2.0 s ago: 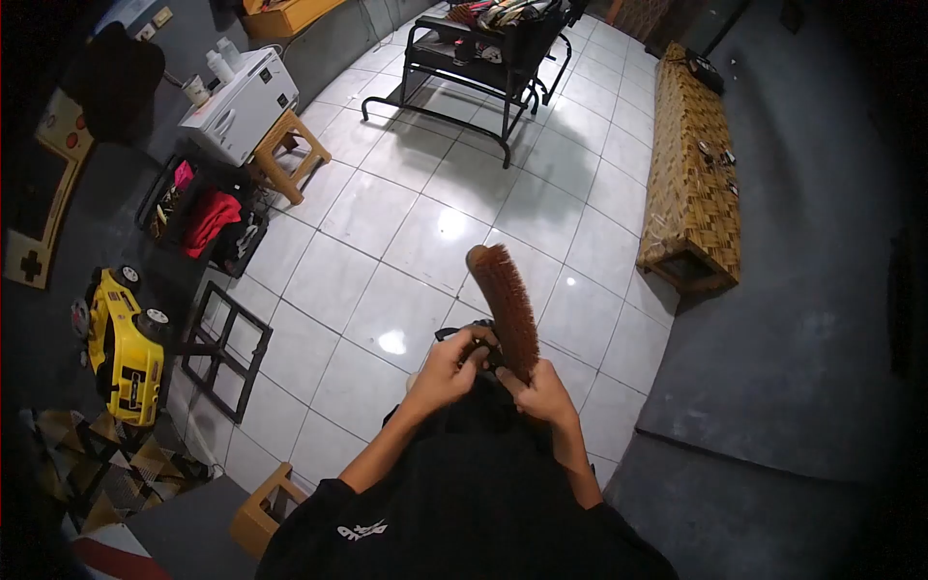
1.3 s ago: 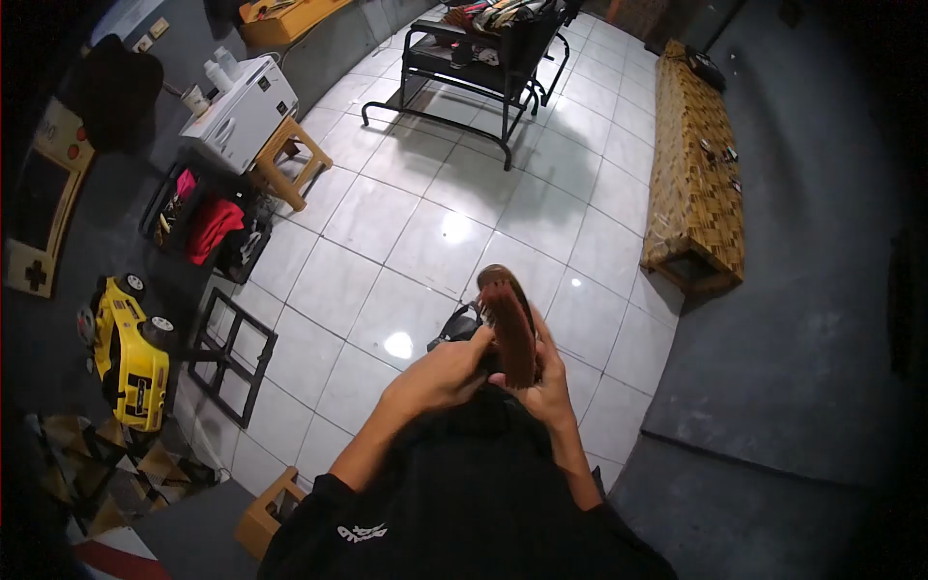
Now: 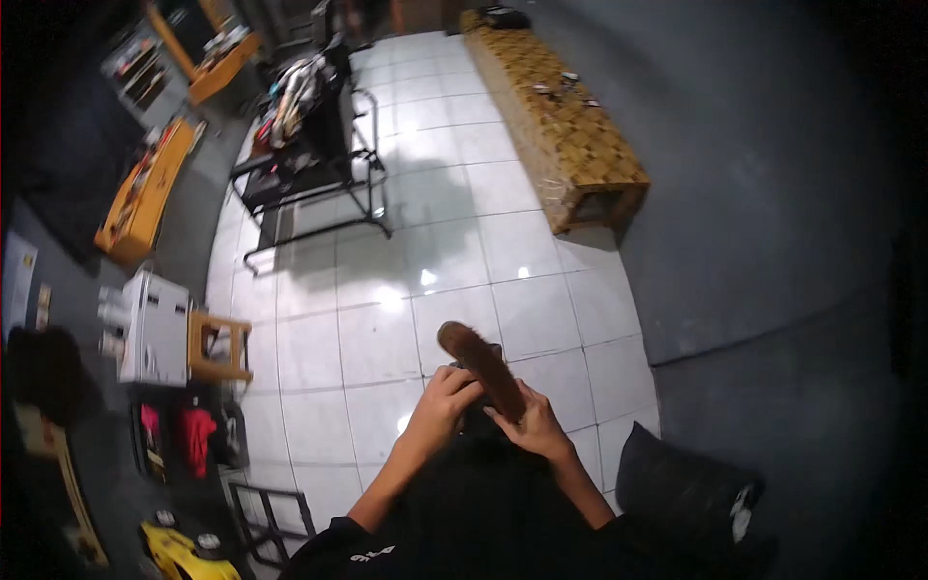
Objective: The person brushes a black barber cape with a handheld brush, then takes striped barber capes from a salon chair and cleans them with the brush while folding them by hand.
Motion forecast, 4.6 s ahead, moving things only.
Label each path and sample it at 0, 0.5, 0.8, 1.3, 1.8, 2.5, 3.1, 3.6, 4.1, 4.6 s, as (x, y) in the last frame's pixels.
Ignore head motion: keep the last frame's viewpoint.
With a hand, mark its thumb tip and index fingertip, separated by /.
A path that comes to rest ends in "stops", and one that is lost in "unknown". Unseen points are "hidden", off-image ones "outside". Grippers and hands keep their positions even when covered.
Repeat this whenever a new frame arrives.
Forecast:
wooden handheld brush: (487, 370) (509, 454) (571, 520) (674, 555) (767, 532) (859, 476) hidden hidden hidden hidden
black barber cape: (481, 409) (477, 443) (495, 468) (590, 490) (677, 491) (773, 469) (861, 427) hidden (875, 416) (871, 410)
left hand: (468, 402)/(485, 382) (473, 470)/(492, 462) (525, 513)/(549, 513) (647, 552)/(662, 549) (757, 529)/(772, 525) (861, 452)/(864, 446) unknown
right hand: (489, 411)/(498, 388) (489, 487)/(509, 484) (534, 540)/(554, 535) (646, 571)/(654, 562) (747, 547)/(749, 543) (853, 474)/(854, 475) unknown

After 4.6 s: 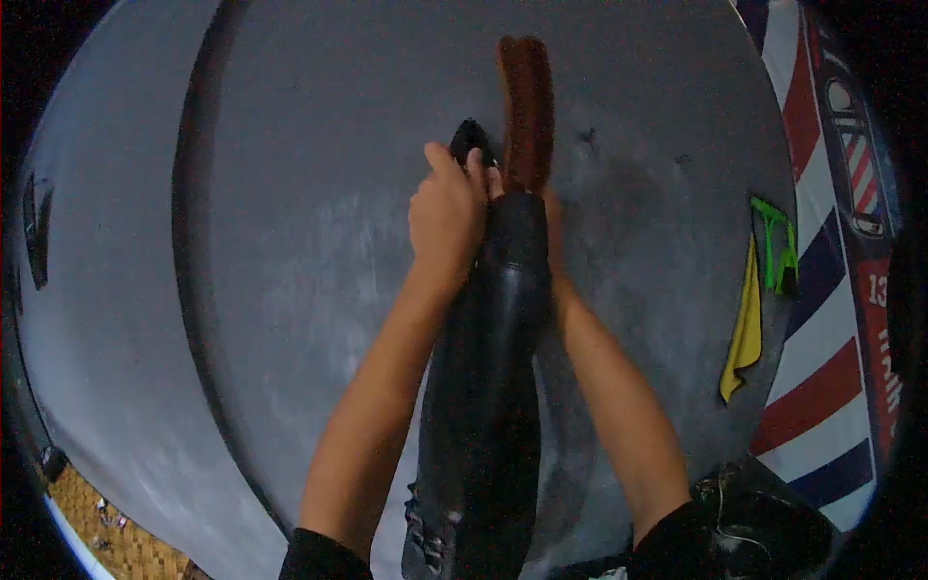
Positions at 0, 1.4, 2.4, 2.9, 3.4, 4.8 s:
wooden handheld brush: (526, 119) (506, 495) outside outside hidden hidden
black barber cape: (481, 391) (512, 443) (512, 443) (512, 443) (512, 443) hidden
left hand: (474, 156)/(449, 166) (487, 530)/(423, 493) outside outside unknown
right hand: (512, 192)/(499, 179) (539, 513)/(527, 500) outside outside unknown

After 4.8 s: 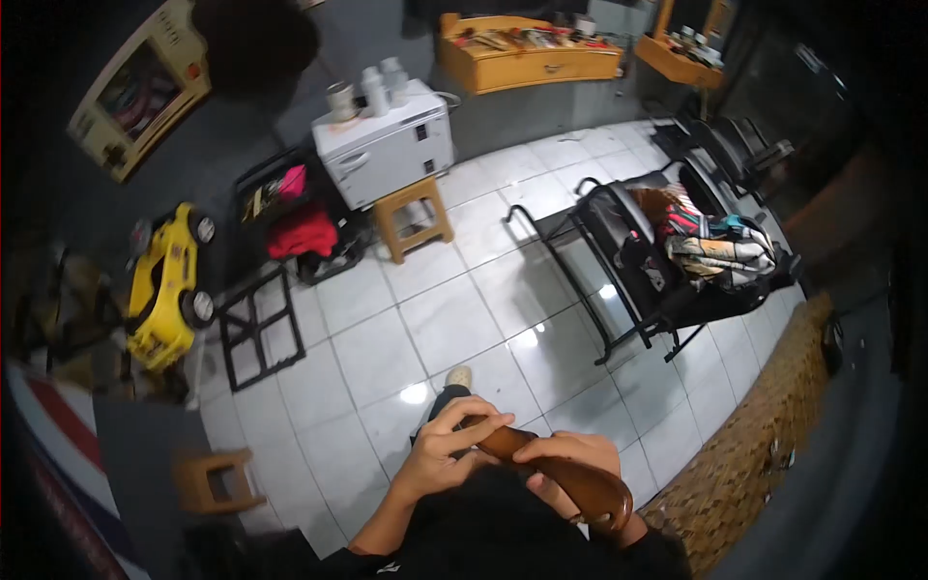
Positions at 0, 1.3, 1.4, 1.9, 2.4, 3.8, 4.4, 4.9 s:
wooden handheld brush: (566, 473) (740, 209) (753, 229) (768, 265) (751, 256) (741, 256) (739, 252) (745, 265)
orange and black striped cape: (655, 203) (655, 203) (655, 203) (655, 203) (684, 239) (698, 266) (682, 251) (667, 236)
multicolored patterned cape: (718, 249) (718, 249) (718, 249) (730, 266) (705, 254) (678, 255) (673, 255) (672, 263)
left hand: (497, 455)/(510, 417) (729, 198)/(740, 180) (734, 207)/(746, 195) (734, 219)/(749, 219) (723, 200)/(733, 213) (730, 212)/(734, 219) (714, 197)/(737, 212) (721, 225)/(732, 229)
right hand: (523, 482)/(518, 450) (736, 219)/(746, 230) (740, 230)/(748, 238) (748, 248)/(750, 256) (729, 240)/(736, 253) (721, 248)/(729, 255) (720, 246)/(727, 252) (723, 247)/(728, 261)

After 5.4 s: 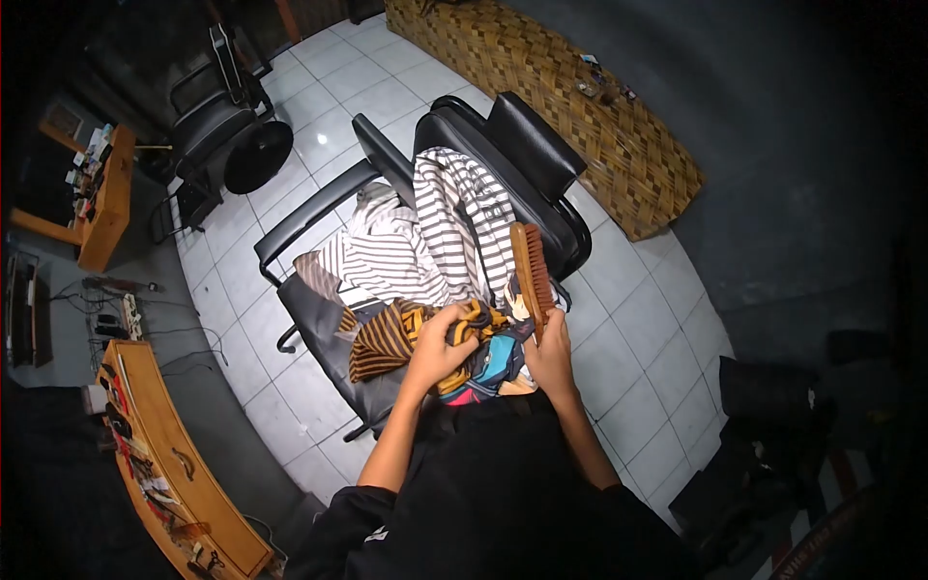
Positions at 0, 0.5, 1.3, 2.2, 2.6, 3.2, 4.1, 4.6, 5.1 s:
wooden handheld brush: (532, 283) (530, 283) (542, 286) (436, 346) (437, 351) (470, 404) (611, 533) (691, 534) (719, 507)
orange and black striped cape: (423, 336) (424, 351) (418, 364) (401, 424) (420, 470) (491, 573) outside (705, 555) (715, 553)
multicolored patterned cape: (502, 360) (498, 360) (491, 353) (471, 333) (460, 349) stops
left hand: (474, 336)/(464, 320) (451, 321)/(442, 321) (409, 338)/(407, 328) (375, 439)/(371, 430) (414, 578)/(399, 563) outside outside (696, 562)/(703, 548) (695, 573)/(695, 561)
right hand: (532, 334)/(543, 317) (531, 333)/(542, 315) (531, 340)/(545, 301) (463, 374)/(457, 342) (465, 372)/(456, 343) (497, 429)/(495, 398) (628, 542)/(621, 529) (705, 538)/(694, 529) (725, 514)/(723, 505)

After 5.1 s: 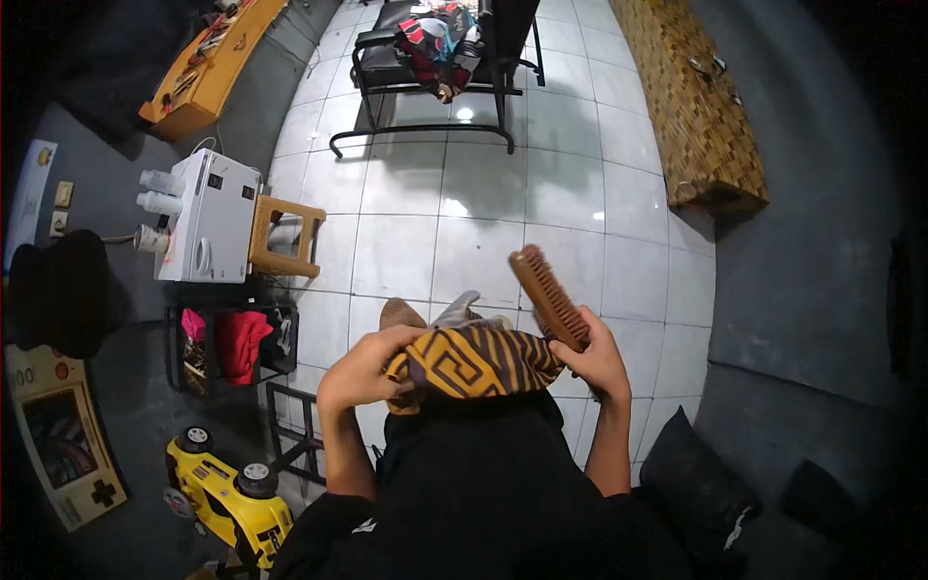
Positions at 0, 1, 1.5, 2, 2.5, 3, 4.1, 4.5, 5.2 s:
wooden handheld brush: (551, 300) (394, 353) (447, 371) (549, 454) (620, 384) (694, 364) (480, 351) (479, 358) (484, 316)
orange and black striped cape: (471, 362) (374, 409) (354, 408) (363, 416) (384, 407) (409, 396) (398, 429) (388, 428) (414, 381)
left hand: (411, 382)/(430, 336) (368, 401)/(372, 395) (332, 414)/(333, 402) (298, 412)/(297, 395) (260, 386)/(264, 373) (257, 392)/(258, 384) (317, 570)/(349, 569) (300, 570)/(320, 569) (373, 418)/(377, 406)
right hand: (552, 340)/(559, 319) (399, 412)/(394, 366) (413, 411)/(432, 381) (505, 462)/(537, 443) (573, 405)/(601, 397) (651, 373)/(672, 370) (462, 358)/(463, 351) (462, 375)/(481, 362) (470, 372)/(471, 323)

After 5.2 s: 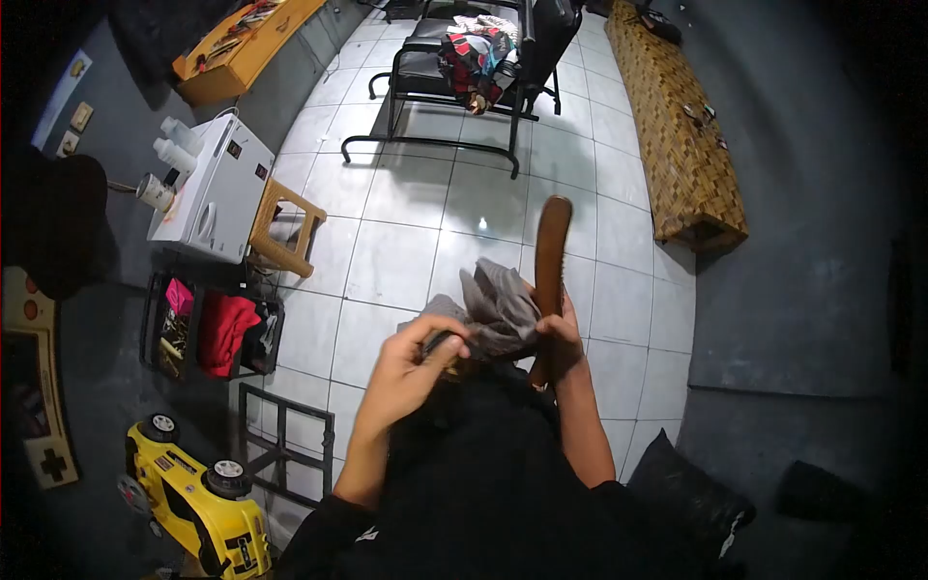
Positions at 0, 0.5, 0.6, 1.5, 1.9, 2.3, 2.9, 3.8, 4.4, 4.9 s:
wooden handheld brush: (550, 268) (516, 299) (514, 290) (522, 292) (567, 282) (562, 308) (535, 307) (536, 292) (507, 316) (519, 314)
orange and black striped cape: (490, 319) (472, 328) (478, 325) (471, 318) (480, 331) (478, 319) (488, 338) (454, 319) (470, 338) (472, 334)
left hand: (460, 344)/(464, 331) (474, 350)/(486, 339) (478, 353)/(489, 341) (453, 355)/(484, 338) (464, 372)/(472, 365) (511, 363)/(512, 353) (516, 358)/(524, 333) (390, 294)/(383, 283) (441, 300)/(427, 313) (488, 352)/(483, 344)
right hand: (535, 321)/(532, 278) (517, 361)/(521, 326) (509, 345)/(519, 318) (514, 343)/(518, 305) (555, 348)/(548, 288) (542, 371)/(546, 303) (534, 363)/(549, 317) (537, 334)/(555, 300) (516, 373)/(524, 322) (524, 364)/(538, 322)

